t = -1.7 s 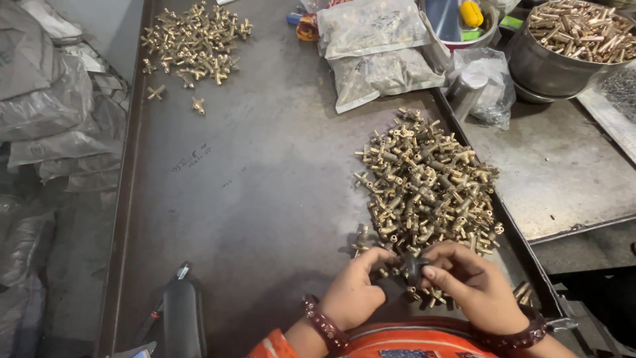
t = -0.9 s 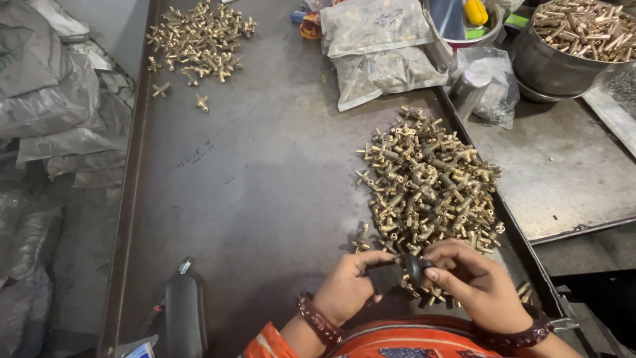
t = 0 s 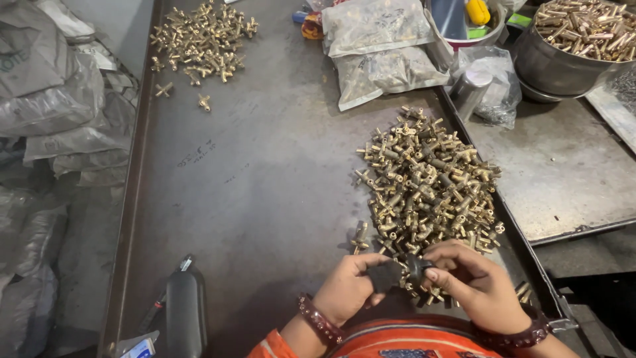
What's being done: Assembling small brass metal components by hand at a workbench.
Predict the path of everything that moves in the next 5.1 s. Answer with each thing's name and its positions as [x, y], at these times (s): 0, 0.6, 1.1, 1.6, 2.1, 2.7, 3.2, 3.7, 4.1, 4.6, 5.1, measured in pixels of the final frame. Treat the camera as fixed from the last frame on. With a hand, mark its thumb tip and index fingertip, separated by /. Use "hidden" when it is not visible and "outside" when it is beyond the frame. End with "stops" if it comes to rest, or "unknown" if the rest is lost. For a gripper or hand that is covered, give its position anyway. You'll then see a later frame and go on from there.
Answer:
black flat pad: [384, 275] [382, 276] [381, 274] [386, 280] [382, 272] [375, 265] [378, 267] [382, 276] [382, 278] [384, 289] [374, 276]
brass cross fitting: [403, 271] [398, 268] [397, 269] [400, 269] [401, 266] [391, 275] [395, 271] [399, 267] [399, 265] [391, 272] [389, 272]
left hand: [388, 276]/[399, 273] [387, 274]/[397, 271] [383, 276]/[396, 272] [390, 280]/[400, 273] [383, 276]/[399, 262] [383, 258]/[390, 275] [383, 266]/[393, 259] [386, 277]/[397, 261] [379, 281]/[395, 262] [381, 292]/[394, 284] [371, 277]/[386, 269]
right hand: [433, 276]/[428, 262] [428, 276]/[421, 264] [423, 278]/[421, 262] [427, 279]/[421, 267] [436, 264]/[428, 255] [422, 287]/[420, 271] [423, 284]/[426, 269] [429, 273]/[428, 263] [430, 267]/[426, 259] [436, 262]/[432, 255] [437, 262]/[432, 254]

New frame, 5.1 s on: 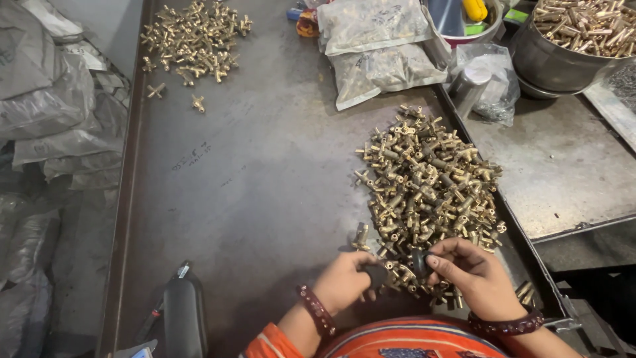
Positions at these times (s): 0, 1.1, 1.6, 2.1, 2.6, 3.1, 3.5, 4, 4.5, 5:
black round hand tool: [419, 263] [420, 261] [424, 261] [441, 267] [444, 281] [435, 274] [446, 278] [455, 268] [464, 270] [448, 262]
black flat pad: [374, 275] [368, 275] [297, 192] [343, 246] [356, 232] [389, 282] [403, 278] [421, 266] [412, 270] [422, 279]
brass cross fitting: [389, 271] [386, 268] [264, 90] hidden hidden hidden hidden hidden hidden hidden
brass cross fitting: [361, 239] [361, 239] [361, 239] [357, 237] [364, 224] [414, 284] [432, 286] [452, 280] [447, 281] [455, 276]
left hand: [371, 277]/[385, 268] [363, 276]/[376, 264] [294, 200]/[300, 168] [341, 252]/[347, 231] [354, 239]/[362, 230] [393, 281]/[406, 269] [411, 278]/[421, 269] [425, 267]/[433, 266] [418, 264]/[429, 263] [423, 279]/[433, 251]
right hand: [437, 261]/[432, 253] [436, 261]/[431, 253] [441, 260]/[436, 252] [457, 270]/[455, 259] [464, 286]/[460, 275] [454, 284]/[451, 268] [465, 288]/[459, 273] [472, 279]/[470, 263] [484, 282]/[485, 271] [470, 257]/[461, 252]

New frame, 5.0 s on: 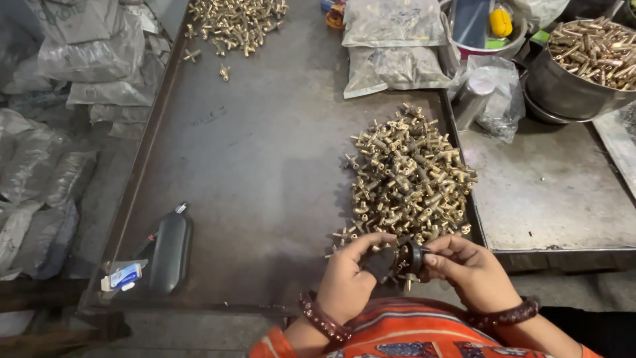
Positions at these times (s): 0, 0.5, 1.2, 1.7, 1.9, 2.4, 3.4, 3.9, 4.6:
black round hand tool: [414, 258] [443, 245] [430, 221] [420, 246] [427, 238] [429, 246] [437, 240] [433, 235] [429, 235]
black flat pad: [379, 263] [296, 151] [373, 215] [381, 237] [393, 243] [388, 242] [406, 262] [275, 136] [326, 206]
brass cross fitting: [399, 258] [258, 86] hidden hidden hidden hidden hidden hidden hidden
brass cross fitting: hidden hidden [399, 212] [403, 243] [405, 224] [410, 247] [417, 237] [266, 70] hidden
left hand: [380, 263]/[395, 239] [296, 164]/[287, 132] [382, 211]/[390, 203] [391, 231]/[396, 237] [404, 235]/[404, 209] [394, 237]/[404, 239] [413, 251]/[403, 199] [291, 154]/[292, 127] [331, 209]/[337, 198]
right hand: [436, 257]/[429, 251] [461, 252]/[457, 244] [447, 228]/[443, 214] [432, 260]/[438, 247] [442, 252]/[442, 240] [447, 258]/[452, 248] [447, 250]/[448, 240] [450, 247]/[447, 235] [447, 245]/[444, 233]

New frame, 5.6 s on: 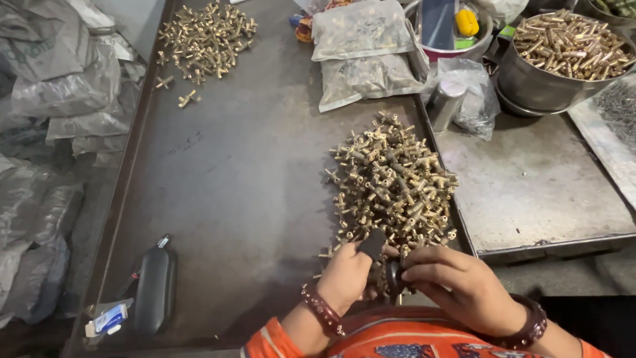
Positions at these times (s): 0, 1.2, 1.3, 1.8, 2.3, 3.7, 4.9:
black round hand tool: [395, 275] [413, 259] [415, 258] [417, 255] [421, 254] [412, 258] [418, 247]
black flat pad: [372, 245] [374, 263] [371, 259] [384, 270] [379, 266] [378, 274] hidden
brass cross fitting: [380, 268] [390, 247] [384, 244] [392, 248] [402, 253] [388, 252] hidden
left hand: [376, 239]/[396, 253] [381, 252]/[392, 237] [382, 251]/[394, 239] [391, 258]/[392, 217] [386, 262]/[394, 258] [386, 262]/[391, 237] [315, 164]/[312, 164]
right hand: [417, 287]/[409, 274] [428, 262]/[423, 251] [429, 261]/[424, 251] [431, 257]/[423, 250] [435, 260]/[430, 248] [430, 257]/[421, 252] [433, 249]/[427, 239]

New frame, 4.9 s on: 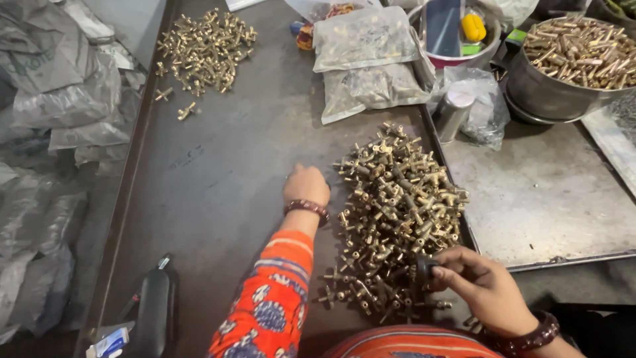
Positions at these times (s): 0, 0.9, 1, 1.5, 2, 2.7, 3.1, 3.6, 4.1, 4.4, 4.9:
black round hand tool: [424, 271] [422, 281] [419, 285] [416, 295] [423, 284] [413, 290] [411, 291] [419, 286] [426, 270] [424, 271] [434, 264]
black flat pad: hidden [375, 294] [374, 293] [380, 292] [393, 308] [375, 287] [374, 286] [375, 291] [298, 170] [314, 173] [340, 178]
brass cross fitting: hidden [401, 285] [400, 288] [399, 296] [400, 285] [397, 288] [395, 291] [398, 284] [242, 92] hidden hidden
left hand: [317, 182]/[315, 181] [384, 290]/[395, 280] [383, 288]/[392, 283] [387, 286]/[386, 285] [403, 296]/[403, 275] [386, 277]/[400, 275] [379, 281]/[393, 287] [376, 289]/[390, 270] [298, 181]/[298, 155] [350, 179]/[360, 160] [339, 183]/[348, 177]
right hand: [441, 272]/[434, 262] [438, 290]/[433, 277] [437, 293]/[432, 281] [437, 303]/[433, 289] [436, 291]/[432, 278] [436, 302]/[432, 295] [427, 306]/[431, 292] [436, 288]/[432, 277] [445, 275]/[440, 265] [438, 278]/[438, 266] [448, 272]/[445, 261]

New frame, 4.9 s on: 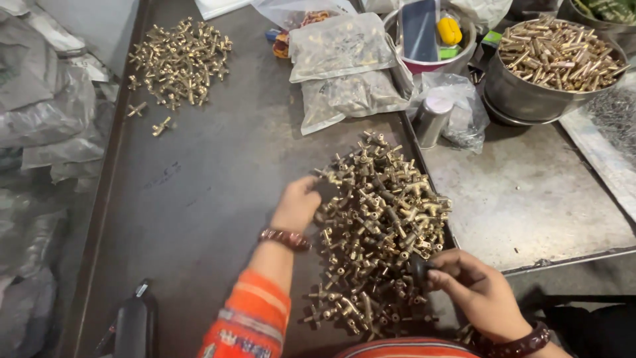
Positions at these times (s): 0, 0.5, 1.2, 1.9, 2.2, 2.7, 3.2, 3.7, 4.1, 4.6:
black round hand tool: [420, 272] [408, 284] [402, 289] [413, 283] [417, 283] [414, 279] [419, 278] [418, 283] [418, 284] [412, 290]
black flat pad: [322, 189] [364, 288] [369, 296] [372, 297] [345, 293] [312, 210] [323, 242] [360, 301] [374, 313] [373, 303]
brass cross fitting: [327, 176] [389, 285] [387, 296] [386, 278] [367, 297] hidden hidden hidden hidden hidden
brass cross fitting: hidden [312, 220] [312, 220] [312, 220] [312, 220] [320, 209] [344, 246] [383, 284] [387, 295] [394, 297]
left hand: [322, 194]/[331, 187] [374, 284]/[384, 277] [376, 294]/[384, 290] [381, 288]/[389, 269] [343, 297]/[363, 287] [313, 215]/[314, 198] [322, 247]/[333, 229] [373, 290]/[375, 277] [384, 302]/[382, 284] [374, 309]/[389, 287]
right hand: [434, 280]/[431, 269] [428, 292]/[423, 274] [420, 300]/[418, 284] [427, 286]/[422, 277] [434, 282]/[430, 276] [430, 281]/[427, 272] [434, 283]/[427, 271] [434, 288]/[427, 271] [433, 291]/[426, 276] [427, 302]/[428, 280]

